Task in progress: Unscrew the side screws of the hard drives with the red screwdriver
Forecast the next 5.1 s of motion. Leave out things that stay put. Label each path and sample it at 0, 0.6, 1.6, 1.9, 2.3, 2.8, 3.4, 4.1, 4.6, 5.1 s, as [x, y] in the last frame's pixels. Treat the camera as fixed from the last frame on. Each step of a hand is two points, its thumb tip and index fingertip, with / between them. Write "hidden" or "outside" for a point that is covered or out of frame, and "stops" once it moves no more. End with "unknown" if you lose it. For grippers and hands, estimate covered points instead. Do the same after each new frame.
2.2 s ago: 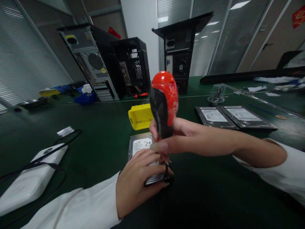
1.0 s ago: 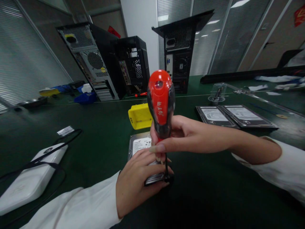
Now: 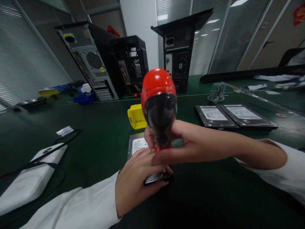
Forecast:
red and black screwdriver: [160, 116] [156, 112] [167, 111] [167, 111] [172, 111] [167, 112] [178, 111] [177, 112] [173, 112] [178, 111]
right hand: [153, 165]/[155, 153] [156, 151]/[153, 150] [159, 123]/[152, 124] [156, 138]/[150, 116] [155, 141]/[154, 120] [157, 138]/[140, 112] [156, 139]/[149, 106] [155, 148]/[153, 115] [168, 108]/[152, 97] [166, 124]/[174, 65]

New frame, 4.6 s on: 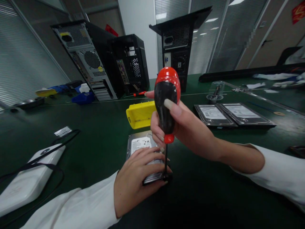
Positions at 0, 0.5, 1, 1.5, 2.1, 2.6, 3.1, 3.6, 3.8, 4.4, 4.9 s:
red and black screwdriver: [167, 111] [171, 109] [174, 112] [178, 117] [176, 113] [184, 115] [180, 114] [185, 116] [181, 115] hidden hidden
right hand: [162, 107]/[146, 96] [159, 122]/[168, 64] [165, 99]/[168, 58] [166, 108]/[163, 62] [167, 101]/[166, 77] [178, 97]/[184, 74] [184, 87]/[168, 77] [181, 85]/[170, 72] unknown

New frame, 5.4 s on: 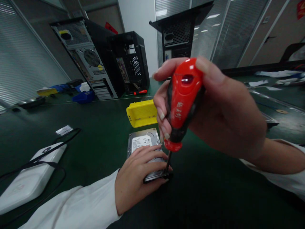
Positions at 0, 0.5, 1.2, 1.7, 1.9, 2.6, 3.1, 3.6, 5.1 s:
red and black screwdriver: [183, 110] [185, 112] [189, 113] [184, 112] [189, 114] hidden hidden hidden hidden
left hand: [163, 178]/[172, 170] [163, 178]/[172, 170] [164, 179]/[172, 170] [164, 178]/[172, 170] [164, 178]/[172, 170] [164, 178]/[172, 169] [164, 182]/[171, 171] [164, 186]/[167, 175] [162, 203]/[163, 177]

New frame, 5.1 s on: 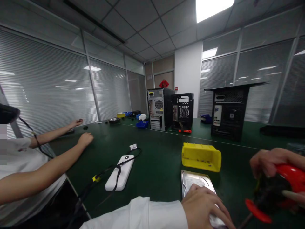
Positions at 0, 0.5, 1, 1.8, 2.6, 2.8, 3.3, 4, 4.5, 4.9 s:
red and black screwdriver: hidden hidden [265, 180] [267, 188] [266, 185] [270, 187] [277, 192] [272, 192] [256, 178] [258, 180]

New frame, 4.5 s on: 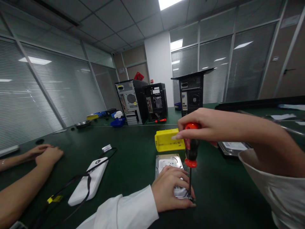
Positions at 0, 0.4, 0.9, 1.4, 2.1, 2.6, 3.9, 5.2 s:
right hand: [179, 138]/[185, 141] [180, 137]/[180, 142] [179, 126]/[184, 139] [178, 129]/[187, 138] [172, 131]/[183, 135] [171, 132]/[181, 135] [183, 138]/[178, 141] [180, 135]/[170, 139]

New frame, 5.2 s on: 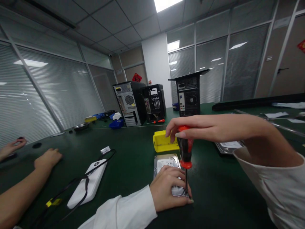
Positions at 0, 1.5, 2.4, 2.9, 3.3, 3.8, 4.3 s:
right hand: [176, 135]/[168, 139] [176, 138]/[166, 142] [173, 133]/[179, 140] [175, 135]/[173, 137] [177, 137]/[175, 141] [177, 143]/[177, 142] [177, 135]/[177, 142]

